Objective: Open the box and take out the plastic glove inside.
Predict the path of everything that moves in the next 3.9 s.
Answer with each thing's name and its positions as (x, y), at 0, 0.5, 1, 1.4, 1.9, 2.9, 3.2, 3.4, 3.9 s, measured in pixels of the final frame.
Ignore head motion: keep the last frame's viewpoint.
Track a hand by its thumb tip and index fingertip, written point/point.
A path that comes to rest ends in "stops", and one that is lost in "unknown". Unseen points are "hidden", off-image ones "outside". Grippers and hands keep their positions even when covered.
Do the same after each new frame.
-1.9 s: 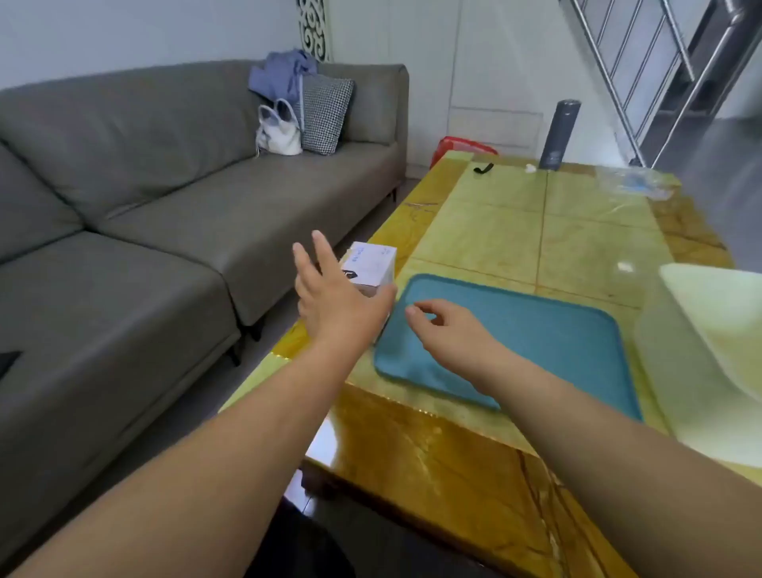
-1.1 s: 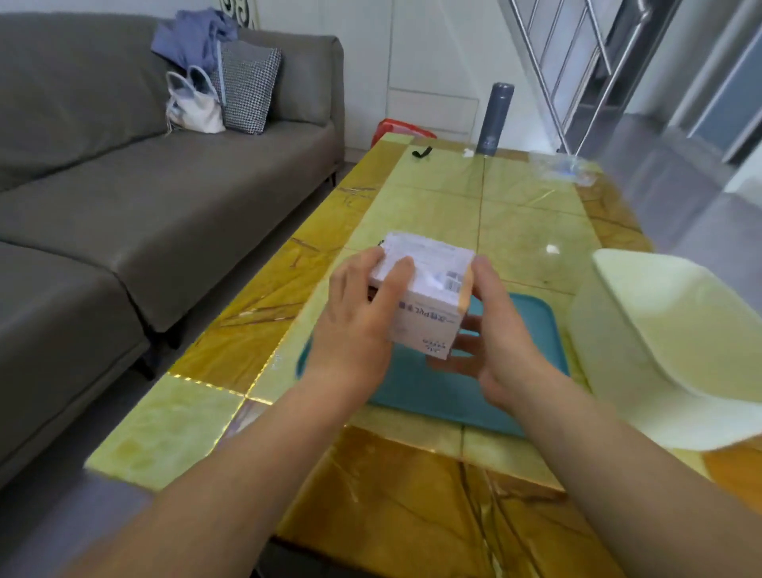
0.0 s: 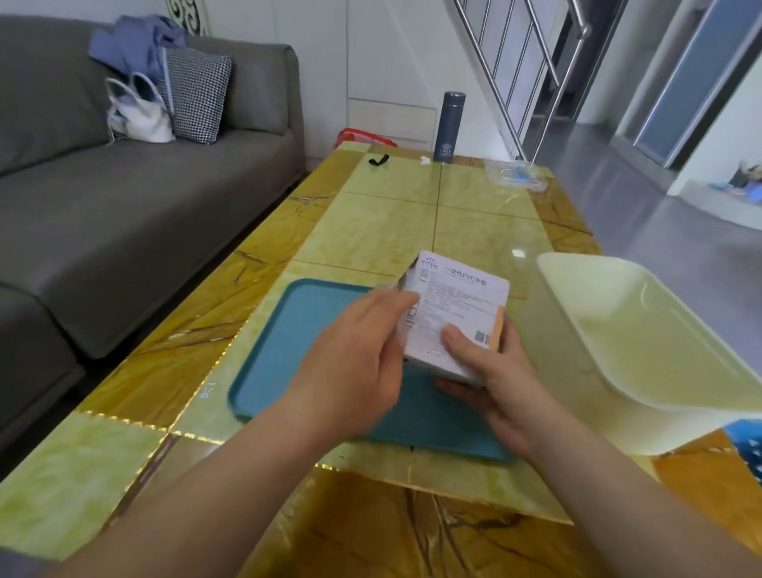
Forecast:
white cardboard glove box: (452, 315) (460, 310) (462, 324) (447, 328) (475, 310) (505, 287) (482, 309) (476, 316) (524, 274)
bunch of clear plastic gloves: hidden (408, 301) (397, 325) (386, 342) (356, 327) (352, 316) (352, 316) (352, 316) (411, 332)
left hand: (396, 328)/(408, 296) (398, 315)/(379, 305) (413, 352)/(410, 260) (436, 372)/(433, 291) (346, 357)/(339, 307) (477, 314)/(487, 266) (483, 316)/(500, 316) (470, 322)/(463, 333) (424, 335)/(413, 311)
right hand: (442, 336)/(467, 303) (459, 336)/(475, 299) (460, 363)/(471, 302) (453, 322)/(461, 289) (479, 299)/(494, 283) (519, 274)/(521, 244) (516, 281)/(501, 265) (507, 280)/(492, 272) (534, 244)/(587, 189)

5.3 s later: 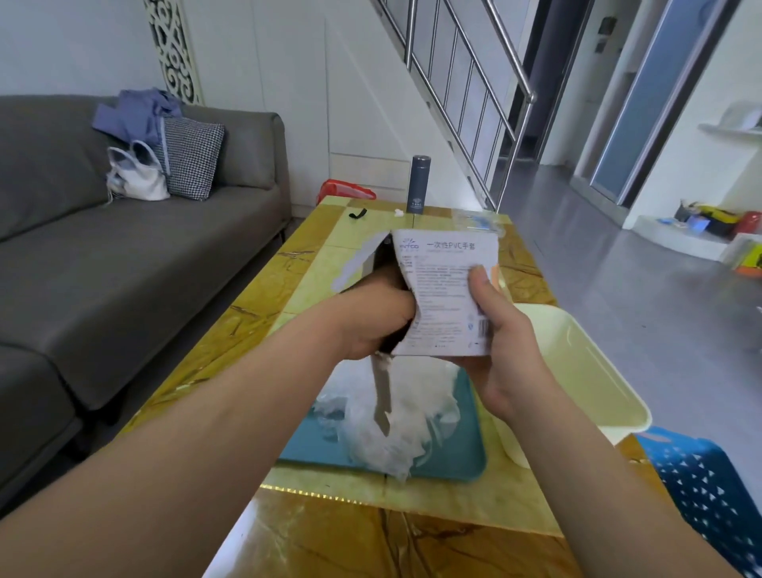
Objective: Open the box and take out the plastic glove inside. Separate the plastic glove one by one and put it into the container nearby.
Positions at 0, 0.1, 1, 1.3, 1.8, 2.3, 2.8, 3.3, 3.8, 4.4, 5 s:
white cardboard glove box: (441, 293) (444, 295) (475, 285) (310, 260) (218, 354) (234, 348) (222, 351) stops
left hand: (444, 303)/(460, 280) (448, 308)/(464, 296) (446, 315)/(450, 321) (288, 275)/(294, 269) (197, 362)/(206, 354) (206, 361)/(213, 350) (307, 366)/(300, 333) (363, 408)/(367, 393) (262, 394)/(259, 374) (383, 436)/(374, 403) (386, 396)/(379, 401)
right hand: (473, 273)/(453, 264) (477, 276)/(453, 266) (508, 289)/(461, 295) (384, 296)/(383, 292) (278, 374)/(283, 392) (360, 411)/(372, 386) (387, 401)/(392, 384) (381, 402)/(378, 387) (332, 384)/(332, 370) (388, 419)/(403, 400) (432, 403)/(429, 369)

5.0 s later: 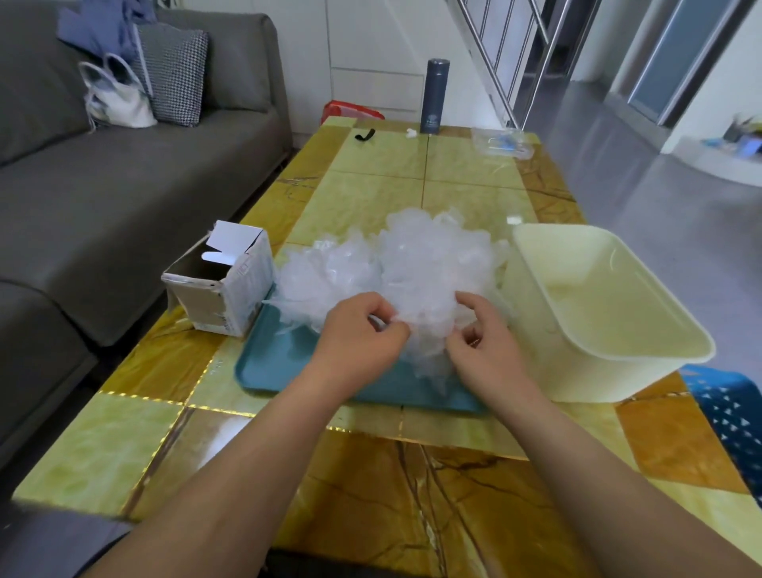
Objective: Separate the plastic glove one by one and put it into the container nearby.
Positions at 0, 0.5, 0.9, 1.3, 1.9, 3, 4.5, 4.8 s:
clear plastic glove: (426, 334) (418, 346) (426, 361) (444, 356) (436, 397) (474, 393) (403, 341) (431, 384)
left hand: (401, 324)/(394, 329) (386, 308)/(386, 329) (376, 279)/(369, 312) (373, 262)/(392, 301) (419, 317)/(427, 328) (421, 383)/(436, 377) (315, 238)/(328, 262) (403, 347)/(415, 346)
right hand: (453, 332)/(450, 295) (424, 342)/(453, 290) (443, 343)/(450, 272) (459, 299)/(463, 319) (472, 401)/(464, 379) (521, 371)/(515, 376) (425, 317)/(438, 338) (446, 337)/(443, 338)

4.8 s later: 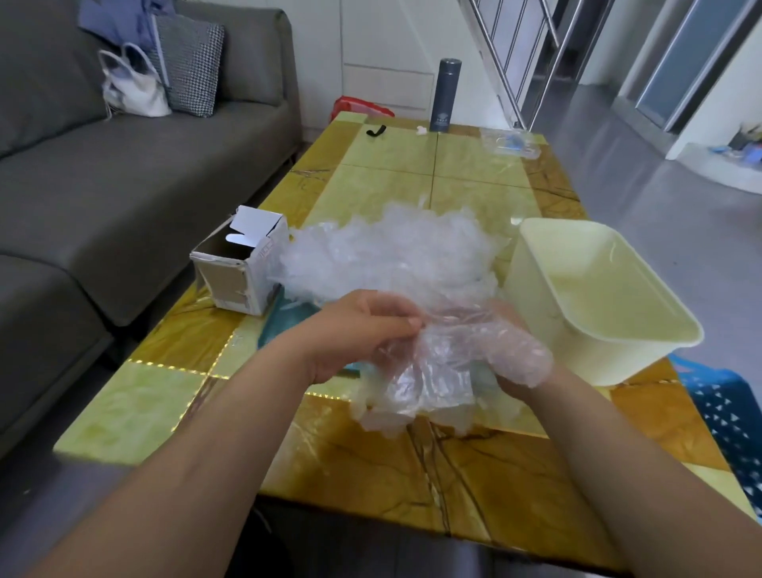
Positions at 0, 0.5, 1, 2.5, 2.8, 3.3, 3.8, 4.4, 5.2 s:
clear plastic glove: (441, 364) (434, 368) (434, 370) (600, 284) (597, 287) (597, 319) (591, 303) stops
clear plastic glove: hidden hidden hidden hidden hidden hidden hidden (472, 377) (422, 361)
left hand: (417, 328)/(427, 328) (422, 305)/(419, 317) (426, 314)/(418, 319) (559, 269)/(538, 290) (555, 255)/(534, 275) (559, 273)/(537, 243) (532, 265)/(513, 250) (490, 383)/(481, 364) (406, 331)/(410, 332)
right hand: (455, 322)/(453, 322) (450, 318)/(419, 315) (437, 316)/(418, 321) (601, 250)/(600, 246) (577, 255)/(562, 250) (561, 321)/(535, 310) (552, 302)/(530, 309) (447, 302)/(430, 306) (430, 314)/(430, 349)

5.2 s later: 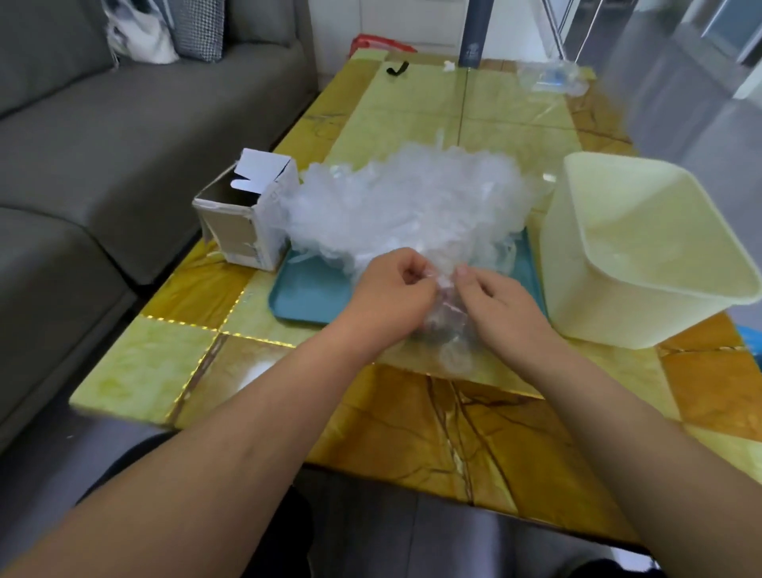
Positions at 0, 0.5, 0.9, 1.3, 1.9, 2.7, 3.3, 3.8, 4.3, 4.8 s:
clear plastic glove: (446, 316) (457, 289) (474, 314) (465, 300) (497, 316) (558, 380) (532, 361) (505, 358) (504, 350) (491, 362)
left hand: (429, 283)/(433, 284) (396, 225)/(391, 219) (449, 238)/(423, 167) (448, 235)/(440, 240) (461, 239)/(464, 255) (512, 345)/(502, 339) (431, 273)/(431, 276) (492, 313)/(492, 305) (499, 283)/(502, 262) (475, 284)/(448, 309)
right hand: (457, 263)/(455, 303) (473, 269)/(478, 259) (481, 224)/(480, 239) (530, 181)/(525, 181) (520, 239)/(537, 286) (560, 318)/(555, 338) (551, 332)/(529, 327) (501, 287)/(483, 291) (506, 273)/(482, 273) (514, 273)/(474, 279)

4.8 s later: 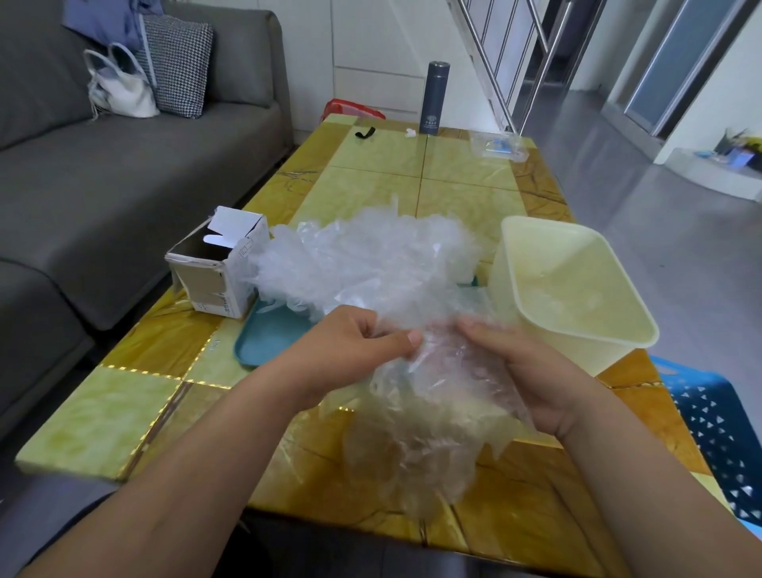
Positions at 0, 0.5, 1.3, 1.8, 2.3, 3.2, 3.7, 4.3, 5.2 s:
clear plastic glove: (431, 405) (425, 420) (412, 377) (428, 365) (527, 289) (551, 318) (558, 295) stops
clear plastic glove: hidden hidden hidden hidden hidden hidden hidden (373, 303) (411, 386)
left hand: (421, 334)/(401, 356) (407, 335)/(407, 340) (395, 298)/(396, 335) (409, 343)/(404, 340) (478, 262)/(475, 279) (496, 237)/(475, 270) (389, 292)/(377, 261) (345, 226)/(345, 245) (406, 350)/(396, 358)
right hand: (453, 325)/(421, 329) (456, 316)/(438, 328) (432, 351)/(428, 330) (454, 294)/(458, 324) (535, 240)/(534, 251) (521, 305)/(498, 301) (422, 248)/(405, 250) (441, 244)/(417, 286) (395, 295)/(420, 306)

